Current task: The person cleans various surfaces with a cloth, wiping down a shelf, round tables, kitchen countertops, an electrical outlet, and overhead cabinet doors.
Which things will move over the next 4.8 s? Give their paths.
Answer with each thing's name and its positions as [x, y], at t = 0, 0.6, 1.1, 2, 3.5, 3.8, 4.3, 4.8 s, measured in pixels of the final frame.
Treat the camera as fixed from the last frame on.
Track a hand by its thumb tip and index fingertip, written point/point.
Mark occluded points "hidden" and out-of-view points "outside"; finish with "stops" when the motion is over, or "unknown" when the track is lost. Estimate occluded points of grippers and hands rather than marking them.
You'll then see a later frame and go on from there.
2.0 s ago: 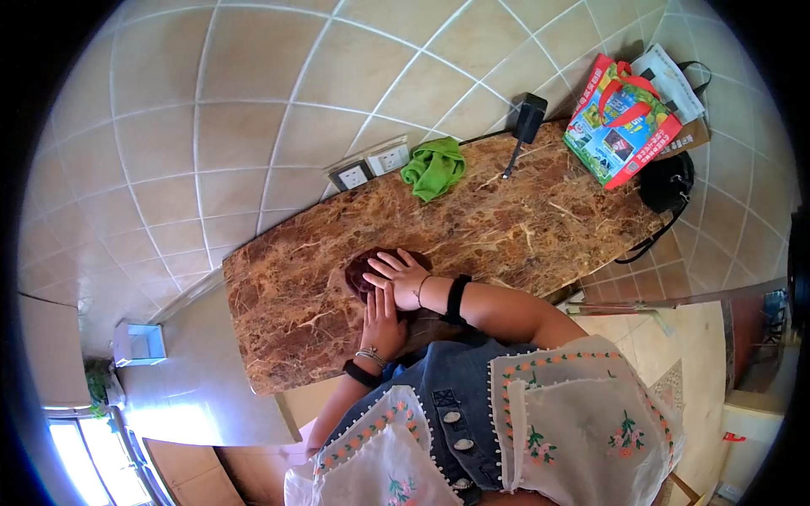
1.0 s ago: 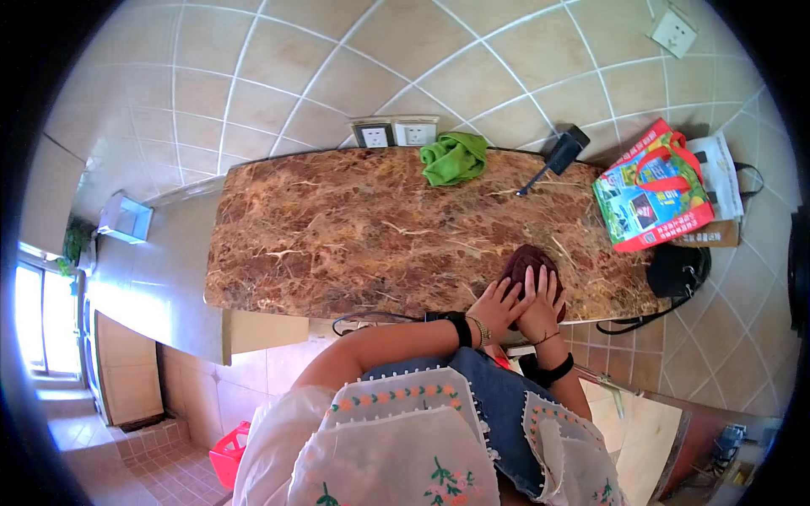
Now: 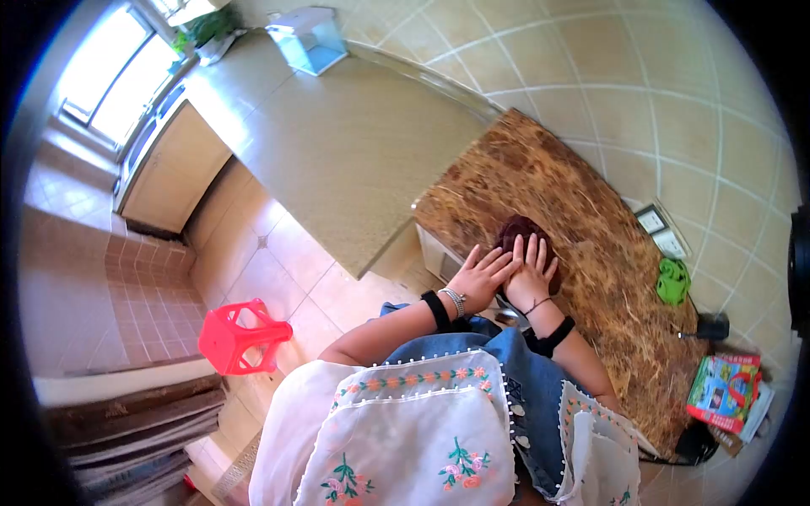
dark maroon cloth: [526, 250] [482, 203] [580, 286] [638, 381] [360, 228] [363, 225] [383, 186] [421, 159]
left hand: [494, 283]/[515, 257] [460, 238]/[465, 205] [554, 321]/[574, 292] [613, 403]/[637, 388] [338, 257]/[343, 233] [361, 247]/[357, 218] [388, 215]/[381, 185] [423, 181]/[418, 153]
right hand: [503, 263]/[517, 234] [457, 215]/[463, 188] [564, 299]/[573, 273] [624, 384]/[642, 370] [357, 253]/[356, 224] [368, 244]/[360, 222] [382, 211]/[380, 185] [421, 177]/[417, 163]

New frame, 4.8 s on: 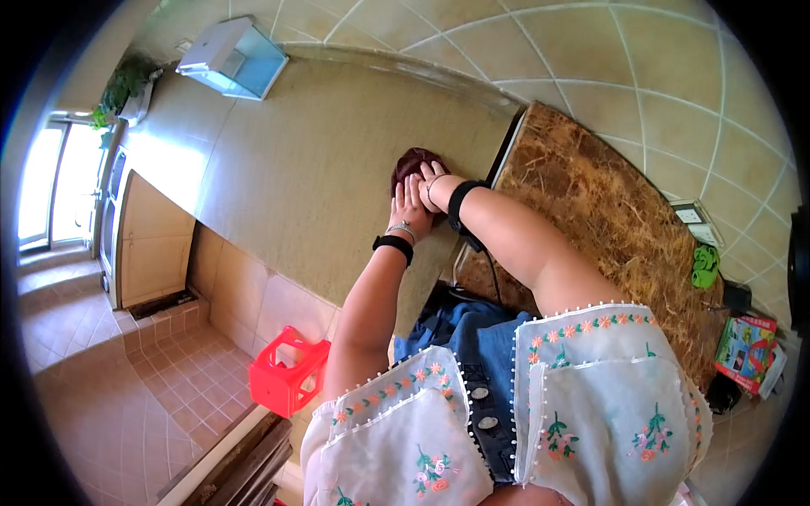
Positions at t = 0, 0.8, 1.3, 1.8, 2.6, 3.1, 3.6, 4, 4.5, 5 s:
dark maroon cloth: [420, 180] [453, 168] [394, 269] [358, 302] [291, 235] [246, 213] [293, 186] [344, 215] [258, 202] [201, 202]
left hand: [433, 210]/[416, 176] [459, 211]/[451, 171] [387, 303]/[379, 271] [351, 327]/[345, 302] [281, 262]/[274, 238] [243, 237]/[236, 220] [291, 211]/[292, 186] [331, 236]/[340, 212] [248, 220]/[250, 199] [195, 226]/[191, 209]
right hand: [427, 200]/[415, 180] [453, 198]/[451, 165] [386, 296]/[386, 262] [351, 331]/[352, 296] [281, 258]/[277, 230] [238, 232]/[233, 212] [296, 204]/[296, 178] [335, 229]/[348, 203] [254, 217]/[254, 191] [191, 222]/[191, 203]

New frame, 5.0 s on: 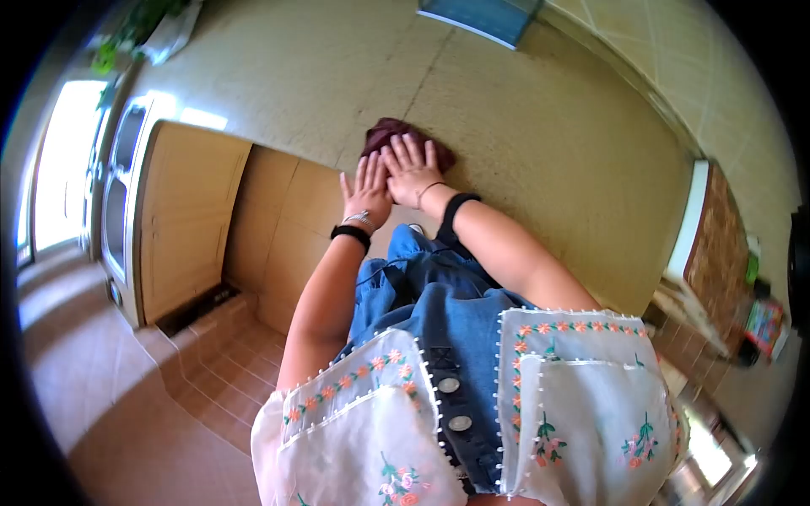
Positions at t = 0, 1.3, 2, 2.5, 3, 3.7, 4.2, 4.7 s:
dark maroon cloth: [406, 149] [591, 237] [476, 154] [439, 96] [464, 60] [463, 64] [526, 112] [592, 155]
left hand: [382, 189]/[372, 160] [575, 266]/[582, 231] [469, 194]/[456, 154] [430, 130]/[420, 93] [448, 87]/[444, 54] [447, 90]/[442, 60] [511, 143]/[505, 107] [581, 185]/[579, 151]
right hand: [382, 181]/[377, 150] [579, 258]/[586, 231] [468, 184]/[461, 147] [430, 116]/[427, 89] [456, 71]/[453, 50] [457, 75]/[453, 54] [518, 131]/[515, 102] [582, 174]/[587, 144]

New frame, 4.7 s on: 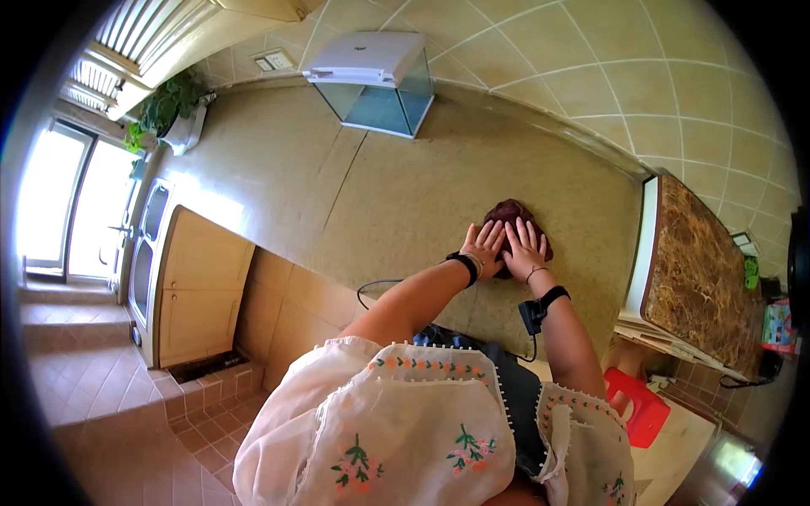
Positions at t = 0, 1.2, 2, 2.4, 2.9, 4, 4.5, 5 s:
dark maroon cloth: [515, 231] [464, 141] [565, 172] [629, 201] [626, 228] [494, 270] [378, 266] [312, 253]
left hand: [505, 262]/[504, 230] [448, 165]/[446, 133] [554, 194]/[556, 164] [617, 214]/[625, 191] [611, 248]/[619, 226] [473, 304]/[480, 270] [367, 298]/[367, 264] [308, 281]/[305, 256]
right hand: [505, 252]/[509, 222] [455, 147]/[452, 127] [566, 185]/[568, 163] [621, 207]/[629, 193] [615, 243]/[627, 226] [472, 293]/[488, 262] [368, 288]/[374, 257] [311, 277]/[308, 247]

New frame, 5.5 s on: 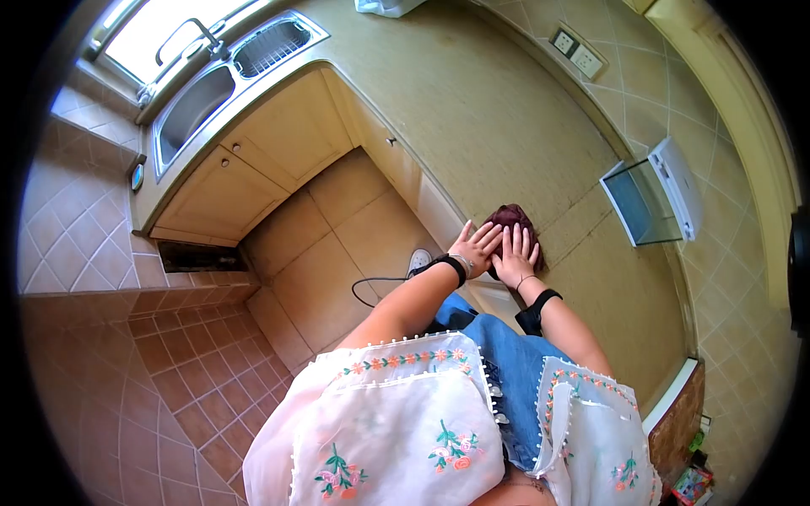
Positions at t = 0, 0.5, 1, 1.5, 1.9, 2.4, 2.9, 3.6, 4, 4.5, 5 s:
dark maroon cloth: [513, 237] [473, 168] [456, 139] [439, 111] [424, 98] [414, 93] [404, 87] [377, 67] [380, 70] [385, 73] [432, 123]
left hand: [490, 258]/[500, 233] [457, 197]/[456, 167] unknown
right hand: [490, 257]/[505, 226] [457, 193]/[461, 162] unknown

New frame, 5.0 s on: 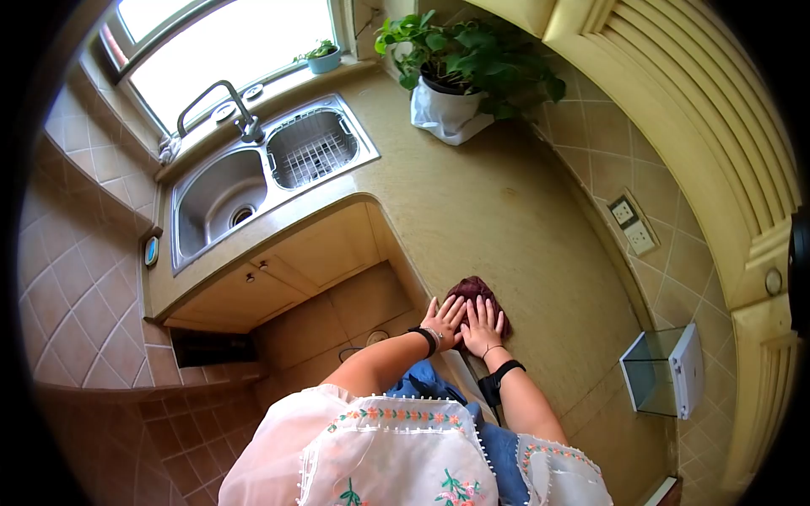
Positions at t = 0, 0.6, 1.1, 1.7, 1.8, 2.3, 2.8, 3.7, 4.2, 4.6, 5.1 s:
dark maroon cloth: [477, 309] [529, 380] [538, 398] [530, 369] [531, 367] [751, 372] [769, 339] [784, 346] [718, 362] [746, 392] [727, 469]
right hand: [461, 329]/[469, 302] [509, 399]/[527, 376] [515, 412]/[536, 392] [521, 378]/[525, 365] [532, 372]/[532, 362] [735, 395]/[762, 384] [745, 351]/[770, 331] unknown

